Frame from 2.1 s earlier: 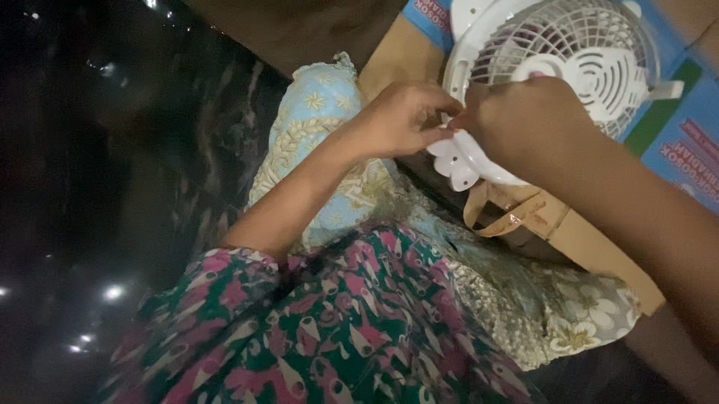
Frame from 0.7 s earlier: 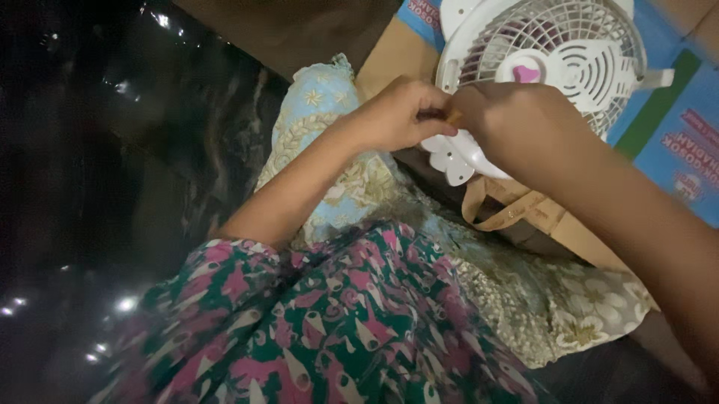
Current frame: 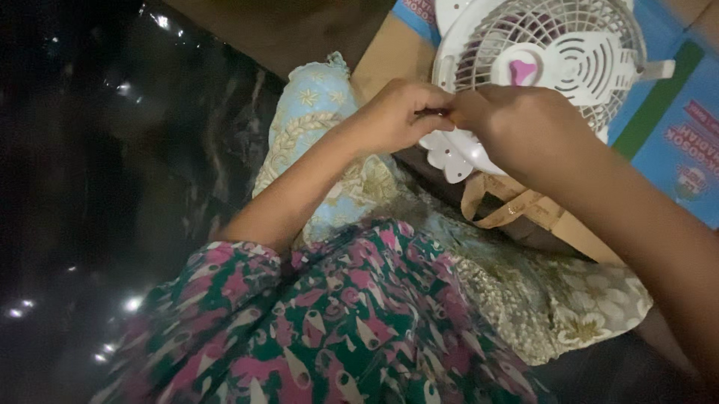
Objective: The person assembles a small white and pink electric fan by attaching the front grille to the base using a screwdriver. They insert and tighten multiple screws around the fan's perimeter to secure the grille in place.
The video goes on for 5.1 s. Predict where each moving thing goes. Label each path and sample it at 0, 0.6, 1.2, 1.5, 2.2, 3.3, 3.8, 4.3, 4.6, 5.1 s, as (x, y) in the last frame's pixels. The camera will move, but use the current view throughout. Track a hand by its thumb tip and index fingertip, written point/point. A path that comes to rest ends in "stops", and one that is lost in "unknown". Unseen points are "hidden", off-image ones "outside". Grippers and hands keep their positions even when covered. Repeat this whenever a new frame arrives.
white and pink electric fan: (537, 67) (539, 71) (540, 72) (538, 71) (540, 73) (536, 79) (537, 86) (534, 88) (539, 88) (530, 90)
yellow-handled screwdriver: (452, 113) (457, 112) (449, 116) (444, 118) (507, 123) (504, 150) (498, 155) (480, 158) stops
left hand: (450, 125)/(453, 111) (450, 132)/(455, 122) (439, 128)/(452, 110) (442, 128)/(447, 117) (437, 154)/(435, 116) (444, 148)/(437, 121) (443, 149)/(439, 123) (444, 153)/(447, 121) (473, 180)/(476, 164) (469, 172)/(484, 147)
right hand: (474, 130)/(466, 112) (451, 128)/(475, 109) (442, 125)/(473, 116) (459, 134)/(456, 114) (532, 118)/(565, 124) (517, 158)/(554, 164) (503, 166)/(529, 161) (473, 168)/(508, 174) (479, 159)/(508, 168) (482, 171)/(503, 165)

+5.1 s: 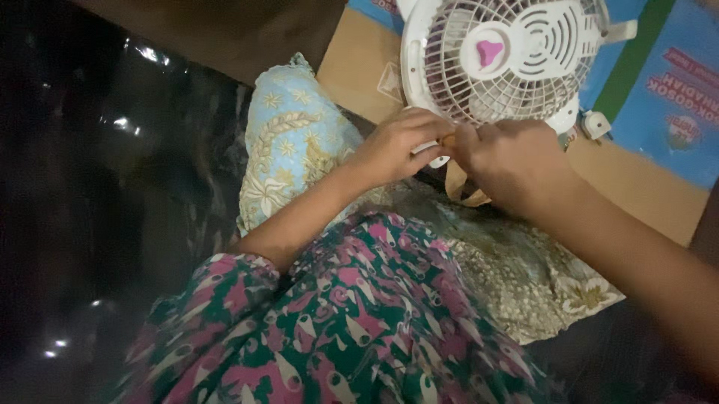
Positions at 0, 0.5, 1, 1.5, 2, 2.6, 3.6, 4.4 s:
white and pink electric fan: (497, 58) (508, 53) (532, 58) (532, 58) (532, 58) (532, 58) (470, 63) (486, 53)
yellow-handled screwdriver: (448, 141) (535, 133) (650, 182) outside outside outside (624, 102) (664, 119)
left hand: (444, 153)/(454, 126) (435, 153)/(447, 116) (453, 18)/outside outside outside outside (531, 169)/(527, 156) (511, 161)/(511, 153)
right hand: (452, 151)/(472, 141) (564, 151)/(572, 152) (657, 184)/(632, 173) outside outside outside (607, 99)/(604, 98) (635, 120)/(638, 118)

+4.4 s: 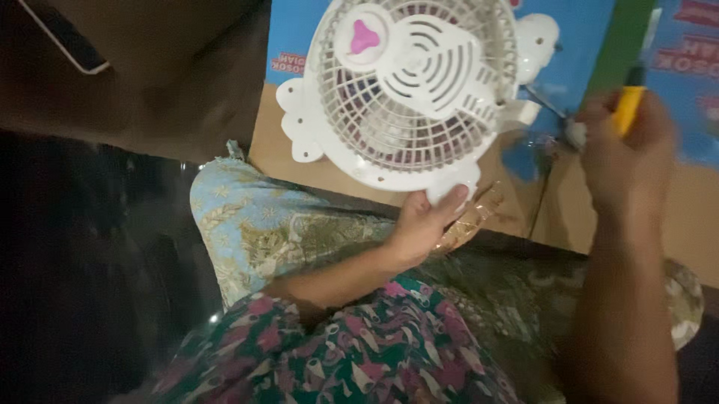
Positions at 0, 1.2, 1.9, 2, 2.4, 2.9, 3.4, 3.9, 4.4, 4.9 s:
white and pink electric fan: (410, 79) (425, 86) (429, 78) (431, 78) (432, 84) (416, 89) (409, 95) (411, 96) (417, 93) (420, 92)
yellow-handled screwdriver: (630, 101) (504, 170) (464, 192) (479, 186) (512, 195) (504, 183) (492, 184) (509, 187) (517, 209) (490, 206)
left hand: (459, 191)/(464, 179) (389, 192)/(376, 161) (385, 172)/(375, 138) (386, 173)/(374, 138) (394, 182)/(375, 144) (451, 189)/(451, 170) (439, 177)/(446, 176) (438, 177)/(444, 173) (450, 189)/(431, 158) (450, 193)/(441, 161)
right hand: (592, 112)/(595, 107) (479, 171)/(478, 168) (448, 199)/(447, 192) (457, 192)/(454, 188) (490, 188)/(492, 186) (482, 183)/(487, 180) (479, 178)/(484, 176) (494, 183)/(502, 174) (528, 228)/(526, 199) (510, 225)/(508, 207)

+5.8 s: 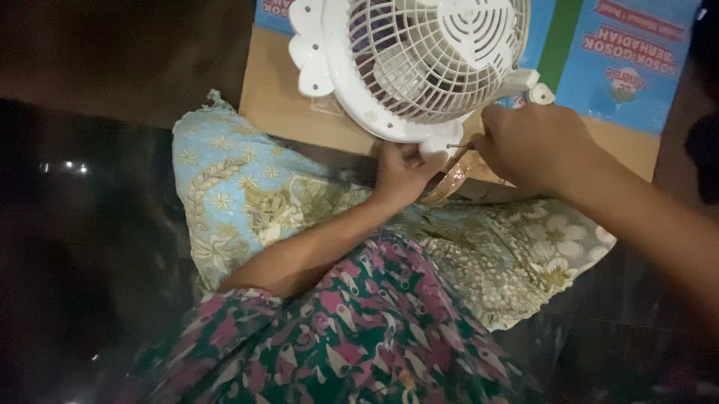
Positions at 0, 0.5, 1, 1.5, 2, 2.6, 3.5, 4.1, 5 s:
white and pink electric fan: (422, 54) (431, 49) (435, 43) (445, 49) (439, 30) (438, 29) (422, 27) (418, 20) (422, 20)
yellow-handled screwdriver: (474, 146) (494, 134) (493, 130) (498, 136) (497, 131) (504, 141) (517, 127) (513, 120) (488, 123)
left hand: (441, 155)/(424, 126) (451, 151)/(428, 120) (451, 150)/(429, 117) (456, 151)/(446, 123) (449, 148)/(436, 126) (455, 142)/(440, 122) (447, 132)/(433, 116) (452, 133)/(437, 115) (454, 130)/(436, 119)
right hand: (480, 144)/(499, 131) (509, 147)/(512, 123) (503, 120)/(523, 117) (501, 151)/(512, 122) (509, 154)/(504, 127) (524, 165)/(515, 131) (510, 129)/(520, 115) (519, 129)/(530, 107) (500, 109)/(531, 126)

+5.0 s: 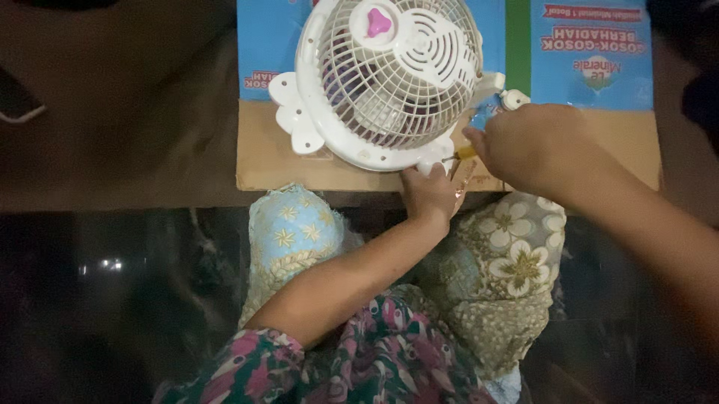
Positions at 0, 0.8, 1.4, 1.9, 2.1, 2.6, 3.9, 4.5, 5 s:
white and pink electric fan: (388, 76) (393, 71) (394, 68) (396, 67) (398, 67) (398, 66) (394, 65) (376, 67) (388, 63)
yellow-handled screwdriver: (466, 153) (475, 148) (473, 155) (476, 152) (472, 152) (474, 154) (477, 151) (534, 122) (569, 119)
left hand: (441, 164)/(424, 158) (444, 164)/(421, 157) (442, 161)/(422, 154) (443, 160)/(420, 153) (444, 159)/(419, 154) (443, 160)/(420, 149) (440, 161)/(417, 151) (429, 148)/(411, 140) (386, 140)/(377, 126)
right hand: (473, 137)/(509, 146) (494, 137)/(509, 122) (482, 138)/(514, 146) (477, 160)/(509, 156) (483, 141)/(528, 161) (499, 166)/(494, 143) (484, 131)/(510, 144) (548, 133)/(529, 134) (588, 112)/(553, 124)

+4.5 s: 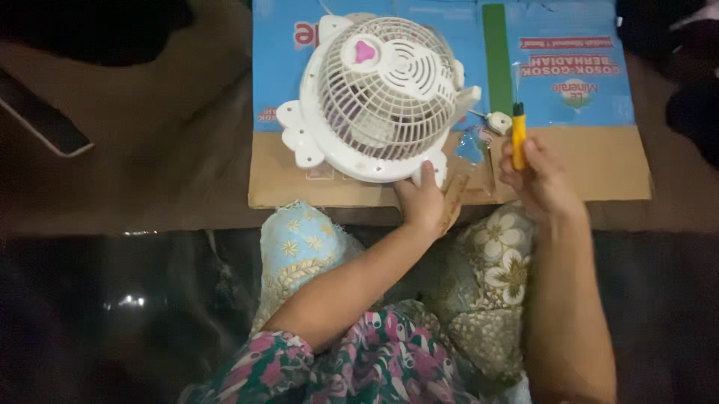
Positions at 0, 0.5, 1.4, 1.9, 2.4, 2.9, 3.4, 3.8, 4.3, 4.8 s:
white and pink electric fan: (379, 99) (390, 95) (398, 92) (395, 89) (390, 78) (390, 78) (390, 78) (399, 76) (404, 82) (407, 82)
yellow-handled screwdriver: (519, 132) (553, 129) (519, 120) (505, 117) (548, 81) (553, 13) (553, 8) (510, 104) (454, 159) (467, 150)
left hand: (428, 162)/(413, 157) (389, 159)/(381, 147) (334, 78)/(302, 55) (350, 71)/(325, 41) (464, 121)/(463, 117) (472, 206)/(458, 195) (465, 201)/(445, 195) (423, 168)/(415, 170) (419, 163)/(407, 171) (423, 161)/(407, 169)
right hand: (532, 141)/(516, 143) (569, 122)/(540, 135) (507, 125)/(489, 130) (498, 120)/(480, 125) (529, 78)/(520, 93) (543, 13)/(546, 13) (545, 11)/(547, 10) (488, 105)/(488, 107) (439, 158)/(438, 154) (456, 154)/(455, 144)

